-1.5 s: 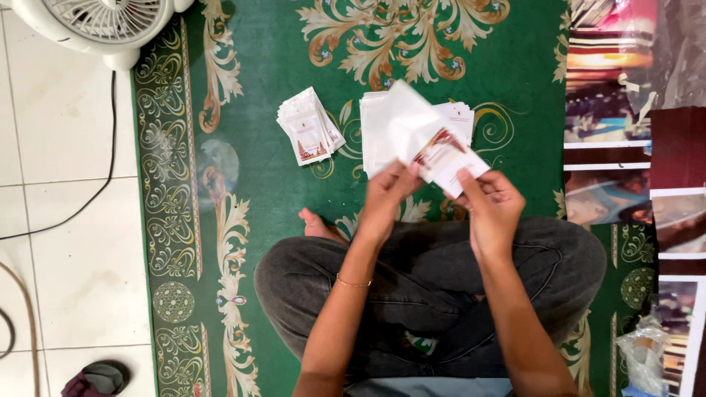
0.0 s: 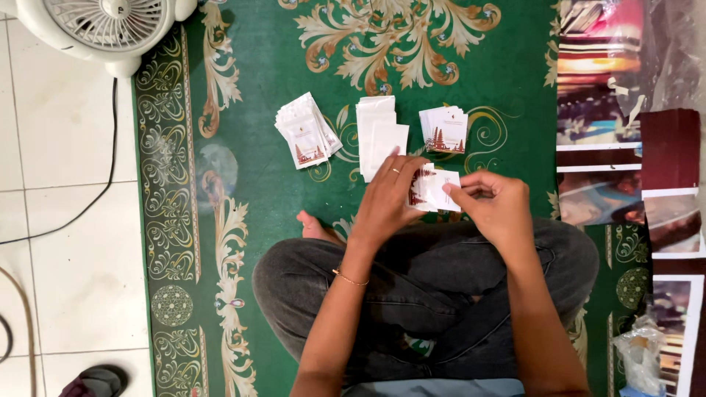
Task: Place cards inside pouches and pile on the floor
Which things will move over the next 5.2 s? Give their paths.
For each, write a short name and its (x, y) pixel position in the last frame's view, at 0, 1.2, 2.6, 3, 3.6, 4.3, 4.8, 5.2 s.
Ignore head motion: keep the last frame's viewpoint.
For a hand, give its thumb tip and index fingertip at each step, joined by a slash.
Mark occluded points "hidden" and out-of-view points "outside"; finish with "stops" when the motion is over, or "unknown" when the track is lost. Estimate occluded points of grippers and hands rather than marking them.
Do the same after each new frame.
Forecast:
white card with red temple print: (437, 189) (439, 187) (433, 203) (432, 204) (431, 185) (320, 147) (302, 143) (304, 143)
white translucent pouch: (417, 187) (419, 186) (422, 203) (436, 201) (433, 180) (320, 141) (301, 140) (303, 140)
left hand: (428, 209)/(428, 159) (436, 212)/(427, 160) (454, 240)/(455, 178) (425, 194)/(429, 182) (418, 182)/(415, 175) (236, 179)/(230, 163) (237, 176)/(232, 160) (260, 172)/(254, 156)
right hand: (451, 189)/(458, 182) (462, 187)/(466, 180) (446, 212)/(448, 186) (458, 204)/(460, 188) (476, 169)/(470, 163) (338, 149)/(340, 145) (322, 143)/(324, 139) (366, 162)/(366, 151)

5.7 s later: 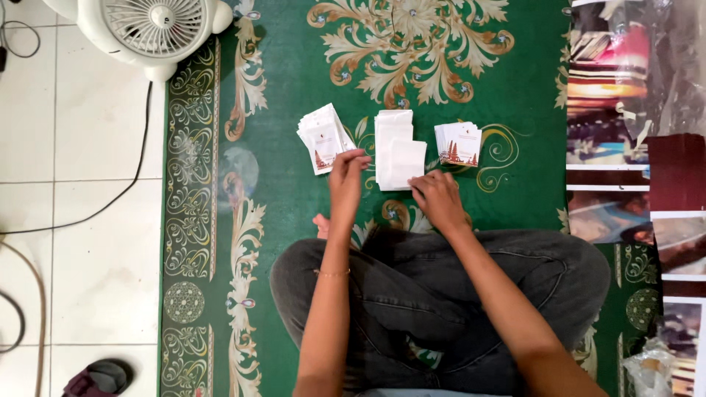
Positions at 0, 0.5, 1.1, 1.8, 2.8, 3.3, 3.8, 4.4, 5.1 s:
white translucent pouch: (407, 164) (408, 164) (428, 165) (407, 164) (414, 158) (399, 158) (392, 159) (393, 169) (396, 165)
left hand: (356, 159)/(359, 150) (398, 190)/(397, 191) (427, 197)/(420, 187) (411, 185)/(403, 187) (416, 181)/(411, 192) (379, 140)/(395, 159) (378, 141)/(401, 133) (391, 145)/(400, 140) (381, 146)/(411, 140)
right hand: (412, 191)/(410, 187) (417, 183)/(418, 181) (425, 196)/(428, 193) (415, 191)/(417, 190) (425, 173)/(431, 174) (415, 183)/(403, 181) (407, 181)/(408, 168) (410, 184)/(414, 177) (413, 179)/(410, 175)

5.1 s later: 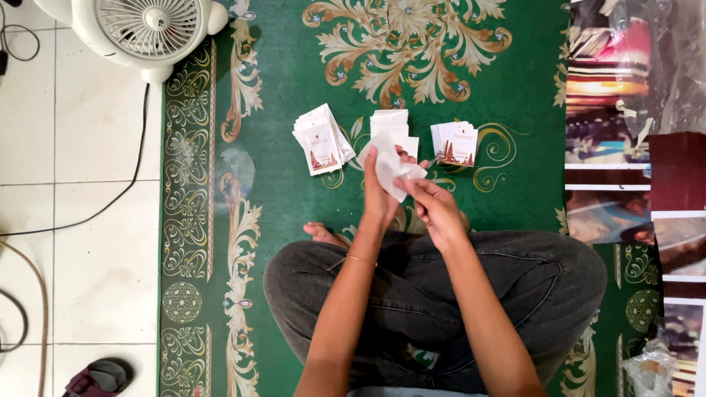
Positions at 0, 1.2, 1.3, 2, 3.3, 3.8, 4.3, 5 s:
white translucent pouch: (392, 168) (391, 164) (388, 162) (372, 167) (396, 165) (398, 165) (384, 163) (379, 166)
white card with red temple print: (459, 147) (459, 147) (459, 147) (459, 147) (474, 155) (453, 175) (451, 172) (421, 193)
left hand: (375, 149)/(405, 143) (366, 143)/(379, 129) (364, 145)/(386, 133) (350, 152)/(393, 153) (386, 146)/(423, 154) (405, 153)/(428, 165) (376, 146)/(418, 154) (362, 149)/(405, 154)
right hand: (408, 182)/(405, 178) (417, 189)/(412, 165) (416, 187)/(410, 163) (412, 195)/(398, 178) (469, 160)/(476, 149) (445, 192)/(459, 155) (446, 195)/(445, 175) (417, 213)/(409, 200)

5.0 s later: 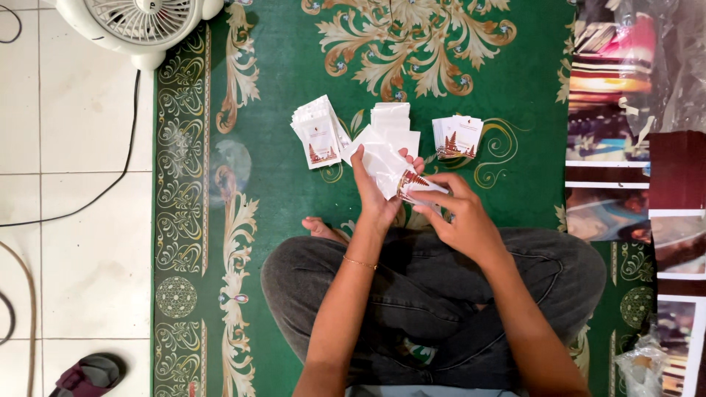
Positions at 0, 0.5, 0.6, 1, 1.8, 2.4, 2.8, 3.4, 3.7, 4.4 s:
white translucent pouch: (378, 161) (379, 163) (380, 163) (383, 164) (386, 158) (392, 158) (382, 153) (381, 149) (379, 144) (401, 149)
white card with red temple print: (422, 190) (422, 188) (421, 188) (422, 189) (420, 188) (422, 194) (415, 188) (414, 181) (416, 181) (414, 167)
left hand: (362, 143)/(405, 149) (361, 146)/(405, 151) (361, 146)/(404, 151) (361, 148)/(407, 154) (370, 154)/(415, 153) (373, 152)/(427, 151) (360, 151)/(419, 143) (380, 148)/(402, 128) (390, 149)/(398, 125) (422, 160)/(427, 140)
right hand: (418, 210)/(410, 197) (415, 205)/(407, 199) (414, 207)/(407, 201) (417, 206)/(407, 199) (410, 201)/(404, 191) (427, 187)/(447, 184) (428, 201)/(433, 191) (431, 193)/(436, 189) (430, 195)/(434, 191) (430, 186)/(437, 186)

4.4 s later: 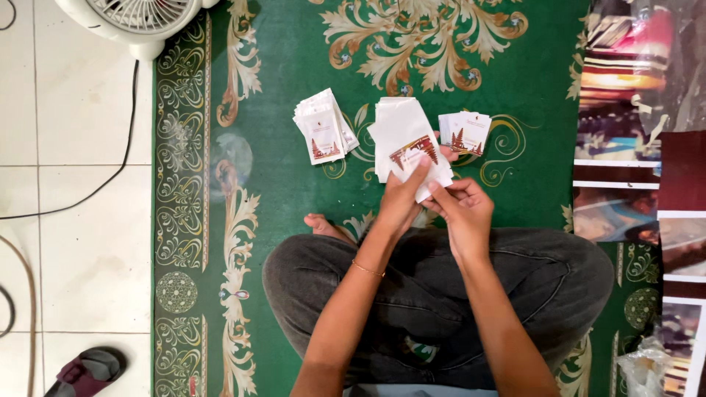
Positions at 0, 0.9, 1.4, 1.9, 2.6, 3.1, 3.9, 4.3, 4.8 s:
white translucent pouch: (407, 147) (415, 153) (415, 153) (420, 153) (434, 158) (446, 169) (457, 159) (425, 139) (319, 140)
white card with red temple print: (420, 165) (426, 162) (425, 160) (429, 161) (441, 164) (441, 165) (455, 164) (424, 146) (320, 143)
left hand: (429, 158)/(434, 138) (396, 156)/(404, 154) (396, 143)/(411, 140) (400, 147)/(415, 143) (423, 155)/(423, 147) (435, 172)/(431, 161) (434, 170)/(427, 162) (396, 155)/(392, 143) (264, 158)/(271, 147)
right hand: (436, 185)/(443, 185) (443, 186)/(451, 178) (444, 186)/(446, 178) (444, 184)/(448, 174) (443, 180)/(450, 169) (441, 175)/(454, 161) (460, 162)/(464, 158) (437, 162)/(441, 160) (339, 151)/(339, 145)

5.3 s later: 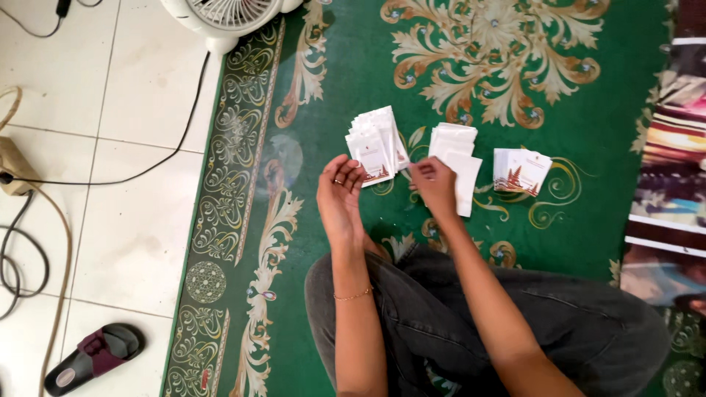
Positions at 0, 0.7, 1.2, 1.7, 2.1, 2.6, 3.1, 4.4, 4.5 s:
white translucent pouch: (462, 182) (465, 197) (468, 201) (464, 172) (486, 191) (494, 210) (488, 206) (502, 231) (501, 229)
left hand: (332, 170)/(344, 159) (374, 165)/(385, 157) (412, 175)/(422, 177) (446, 178)/(443, 186) (462, 187)/(444, 206) (473, 210)/(479, 201) (472, 206)/(468, 205) (479, 245)/(501, 200) (482, 243)/(499, 203)
right hand: (410, 170)/(415, 170) (455, 212)/(452, 207) (458, 201)/(458, 201) (488, 208)/(508, 185) (483, 200)/(484, 196) (475, 204)/(478, 204) (478, 203)/(485, 205) (486, 229)/(486, 214) (484, 227)/(485, 212)

